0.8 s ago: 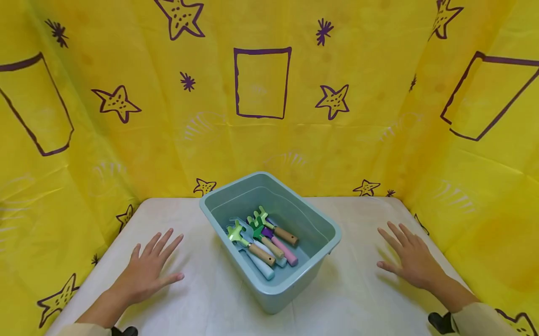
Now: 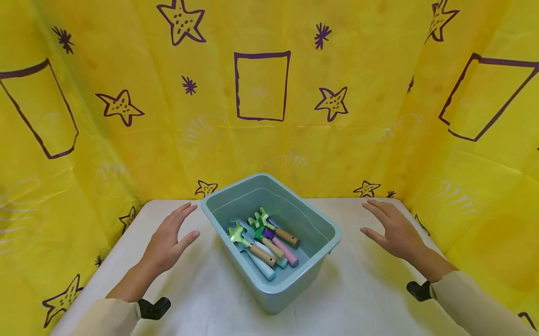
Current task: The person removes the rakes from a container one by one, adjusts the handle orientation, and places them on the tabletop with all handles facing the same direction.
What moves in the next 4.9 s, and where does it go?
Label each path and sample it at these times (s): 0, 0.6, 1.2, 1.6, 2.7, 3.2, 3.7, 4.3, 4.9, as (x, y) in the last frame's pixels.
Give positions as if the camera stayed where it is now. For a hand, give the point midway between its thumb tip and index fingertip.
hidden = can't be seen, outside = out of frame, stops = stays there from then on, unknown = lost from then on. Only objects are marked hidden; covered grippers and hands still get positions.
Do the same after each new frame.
dark green rake with pale wooden handle: (266, 242) (266, 242) (266, 242) (266, 242) (266, 242) (266, 242) (266, 242) (267, 233) (262, 209)
left hand: (193, 220) (204, 205) (206, 200) (209, 200) stops
right hand: (361, 219) (337, 198) (307, 181) (279, 180) (248, 207) (250, 224) (252, 240) (255, 236) (260, 211)

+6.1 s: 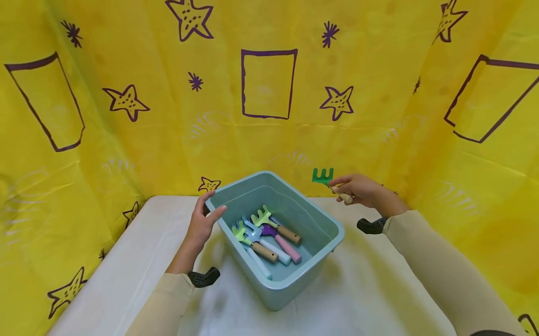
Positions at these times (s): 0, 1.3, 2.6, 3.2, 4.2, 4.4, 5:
dark green rake with pale wooden handle: (334, 188) (341, 215) (342, 211) (333, 207) stops
right hand: (330, 188) (342, 228) (342, 226) (343, 219) (304, 155) (287, 156) (256, 191)

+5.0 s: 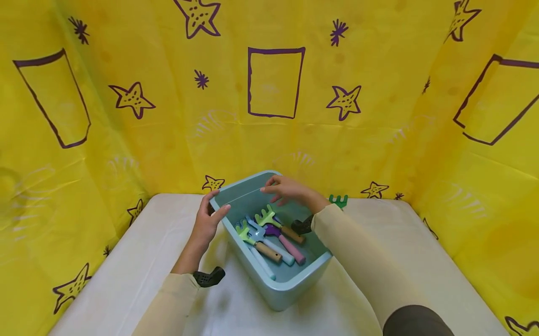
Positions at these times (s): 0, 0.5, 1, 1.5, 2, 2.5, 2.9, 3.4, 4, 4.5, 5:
lime green rake with brown wooden handle: (280, 227) (280, 227) (280, 227) (279, 231) (277, 236) (277, 235) (273, 225) (271, 215) (280, 189) (321, 176) (350, 188)
right hand: (261, 191) (262, 212) (266, 221) (267, 234) (274, 242) (270, 247) (271, 233) (270, 218) (282, 192) (323, 181) (350, 194)

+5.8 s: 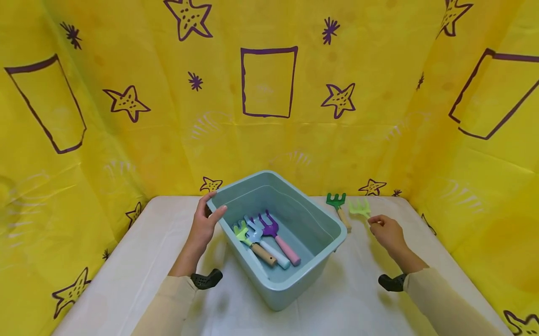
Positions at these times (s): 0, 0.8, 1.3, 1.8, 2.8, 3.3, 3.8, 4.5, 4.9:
lime green rake with brown wooden handle: (368, 218) (368, 226) (369, 225) (364, 215) (357, 211) stops
right hand: (370, 226) (372, 238) (375, 243) (371, 231) (361, 196) (331, 164) (287, 160) (256, 191) (253, 212)

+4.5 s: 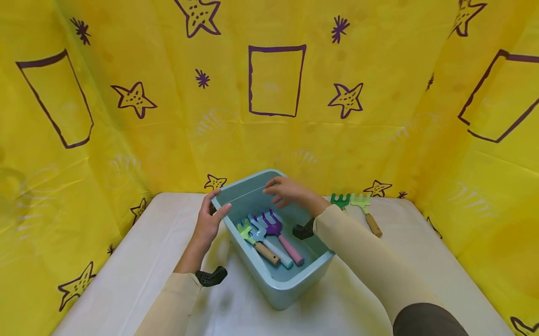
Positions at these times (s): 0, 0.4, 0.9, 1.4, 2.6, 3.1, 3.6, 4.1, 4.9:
light blue rake: (269, 244) (269, 244) (269, 244) (270, 243) (273, 223) (276, 214) (278, 199) (300, 185) (351, 189)
right hand: (261, 190) (258, 210) (258, 232) (259, 246) (268, 225) (273, 215) (281, 202) (302, 188) (351, 194)

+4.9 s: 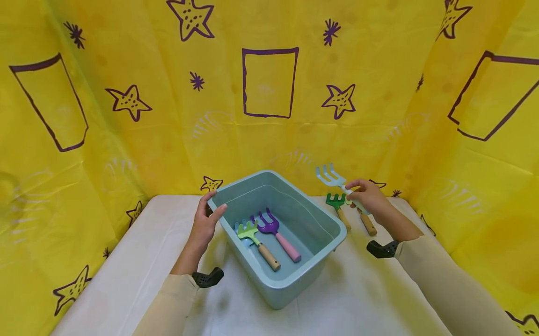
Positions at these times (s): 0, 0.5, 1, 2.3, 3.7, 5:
light blue rake: (344, 189) (365, 203) (384, 220) (389, 232) (389, 218) hidden
right hand: (345, 193) (368, 208) (387, 225) (397, 254) (397, 211) (292, 153)

